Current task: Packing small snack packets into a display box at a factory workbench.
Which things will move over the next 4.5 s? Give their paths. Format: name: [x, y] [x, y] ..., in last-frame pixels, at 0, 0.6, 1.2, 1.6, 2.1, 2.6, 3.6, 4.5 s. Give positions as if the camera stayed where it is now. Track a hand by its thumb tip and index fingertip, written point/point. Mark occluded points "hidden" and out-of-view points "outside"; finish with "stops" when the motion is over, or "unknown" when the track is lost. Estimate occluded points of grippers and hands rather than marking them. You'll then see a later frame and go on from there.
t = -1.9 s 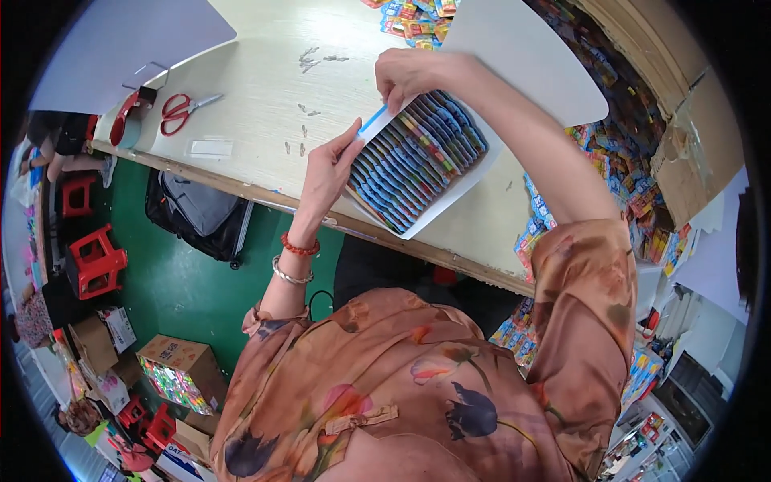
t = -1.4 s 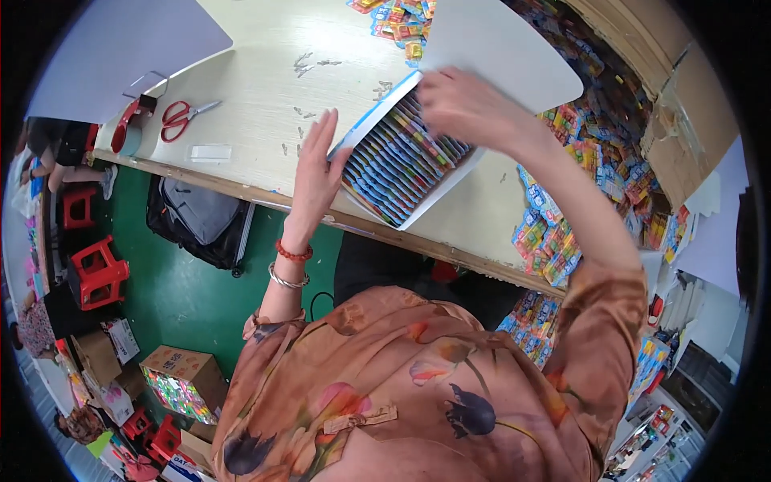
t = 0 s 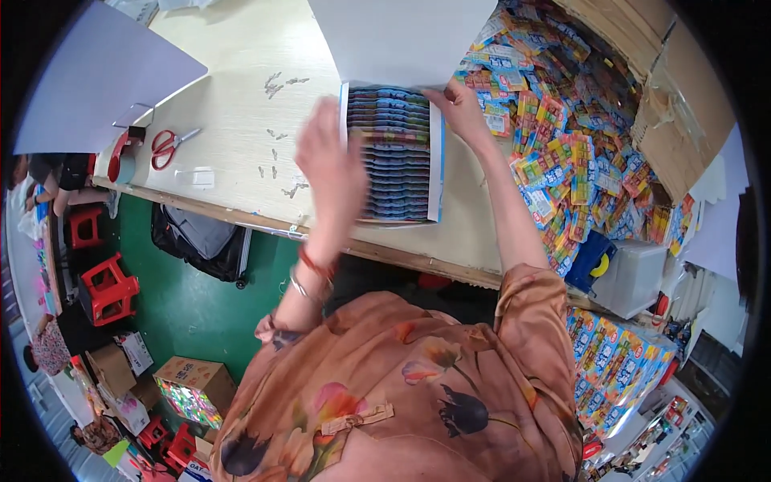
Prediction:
left hand: [369, 144]/[346, 106] [339, 152]/[349, 128] [346, 209]/[341, 182] [348, 219]/[347, 203] [364, 224]/[393, 212] [360, 217]/[378, 211] [359, 213]/[375, 207] [381, 227]/[398, 216]
right hand: [424, 91]/[421, 80] [454, 148]/[448, 122] [436, 215]/[432, 185] [432, 226]/[427, 206] [420, 233]/[416, 215] [506, 247]/[523, 238] [591, 274]/[587, 275] [485, 247]/[480, 244]

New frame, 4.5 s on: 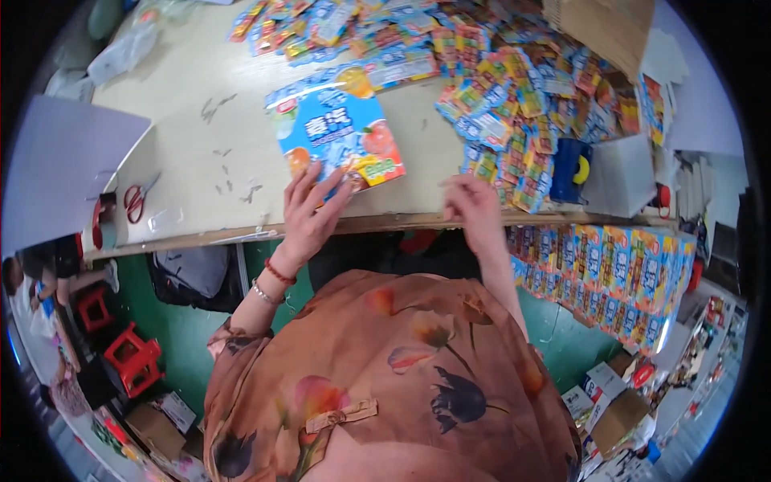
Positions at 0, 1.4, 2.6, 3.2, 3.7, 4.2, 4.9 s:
colorful display box filled with snacks: [335, 133] [338, 130] [517, 297] [510, 281] [499, 272] [517, 278] [517, 278]
left hand: [339, 200]/[349, 183] [354, 199]/[359, 181] [457, 238]/[492, 199] [414, 231]/[425, 201] [419, 245]/[430, 210] [379, 205]/[376, 169] [387, 205]/[388, 172]
right hand: [449, 188]/[443, 187] [395, 204]/[405, 192] [526, 332]/[521, 317] [513, 291]/[513, 293] [502, 285]/[506, 293] [579, 205]/[581, 199] [651, 92]/[664, 94]

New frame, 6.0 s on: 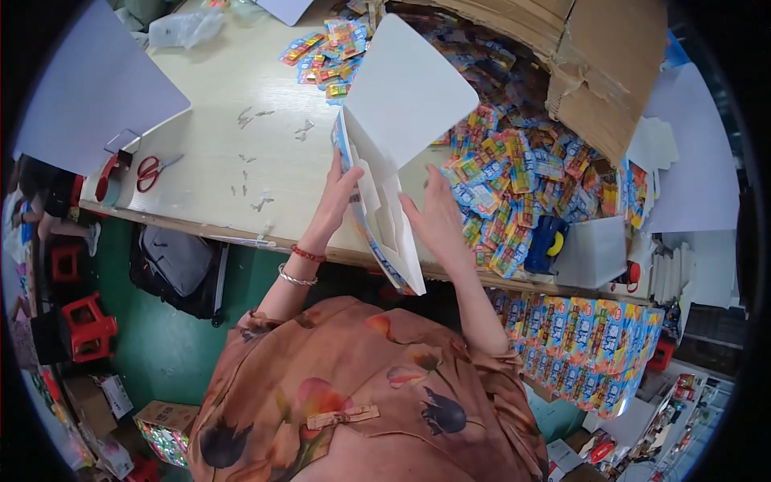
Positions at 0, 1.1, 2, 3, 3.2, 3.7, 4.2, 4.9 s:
empty display box with white interior: [383, 193] [372, 179] [301, 142] stops
clear ribbed plastic tray: hidden hidden [601, 249] [595, 251] [595, 251] [612, 248] [375, 135] [294, 153]
left hand: [361, 171]/[340, 150] [358, 218]/[347, 206] [320, 199]/[295, 186] [332, 172]/[329, 167] [334, 176]/[331, 173] [324, 184]/[325, 172] [324, 163]/[297, 109] [281, 148]/[265, 134]
right hand: [411, 191]/[431, 167] [384, 172]/[376, 165] [583, 221]/[584, 218] [592, 256]/[594, 255] [593, 258]/[595, 255] [645, 259]/[649, 258] [440, 139]/[444, 124] [524, 172]/[541, 176]

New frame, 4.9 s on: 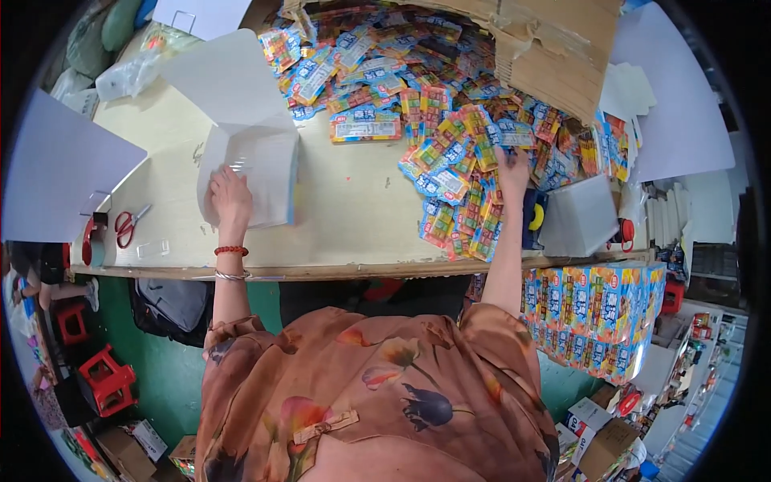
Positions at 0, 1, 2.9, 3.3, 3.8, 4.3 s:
stack of snack packets: [482, 135] [443, 142] [371, 138] [391, 119] [408, 123] [372, 194]
left hand: [242, 176]/[225, 165] [430, 139]/[391, 111] [370, 114]/[349, 100] [361, 103]/[355, 92] [390, 195]/[370, 158] [338, 186]/[326, 165]
right hand: [495, 149]/[515, 149] [446, 158]/[464, 155] [399, 146]/[424, 106] [385, 140]/[404, 112] [405, 143]/[420, 117] [386, 217]/[381, 174]

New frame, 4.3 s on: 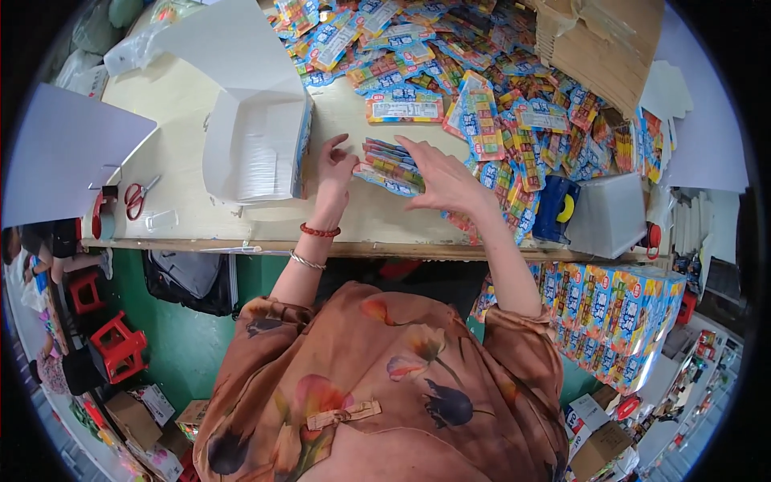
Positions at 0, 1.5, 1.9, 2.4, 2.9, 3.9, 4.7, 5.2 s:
stack of snack packets: [392, 166] [403, 195] [403, 197] [403, 196] [394, 202] [383, 201] [383, 201] [390, 185]
blue snack packet with white label: [479, 114] [479, 114] [471, 117] [477, 109] [462, 133] [421, 111] [410, 146] hidden
blue snack packet with white label: [405, 108] [405, 108] [405, 108] [405, 108] [405, 108] [405, 108] [399, 137] hidden
left hand: [356, 156]/[344, 133] [388, 216]/[373, 160] [388, 221]/[382, 179] [389, 221]/[383, 174] [380, 221]/[375, 185] [370, 222]/[359, 182] [368, 222]/[362, 175] [374, 211]/[343, 147]
right hand: [406, 192]/[403, 146] [455, 147]/[459, 122] [488, 134]/[463, 98] [460, 114]/[497, 106] [439, 149]/[488, 123] [436, 117]/[435, 89] [415, 143]/[412, 147] [436, 141]/[401, 144]

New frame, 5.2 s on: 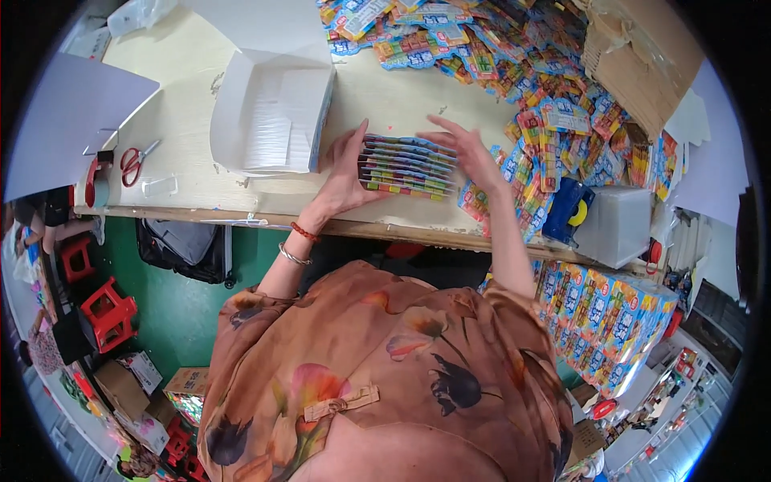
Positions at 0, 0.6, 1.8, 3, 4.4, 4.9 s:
stack of snack packets: [407, 166] [400, 174] [401, 174] [394, 176] [412, 179] [416, 184]
colorful snack packet: hidden hidden hidden hidden [533, 120] [420, 123]
left hand: [387, 191]/[361, 122] [385, 203]/[360, 125] [385, 204]/[351, 120] [379, 203]/[367, 147] [392, 209]/[387, 131] [393, 209]/[395, 142]
right hand: [461, 129]/[422, 125] [457, 166]/[445, 135] [441, 170]/[441, 142] [500, 154]/[525, 148] [555, 136]/[553, 96] [461, 131]/[473, 113]

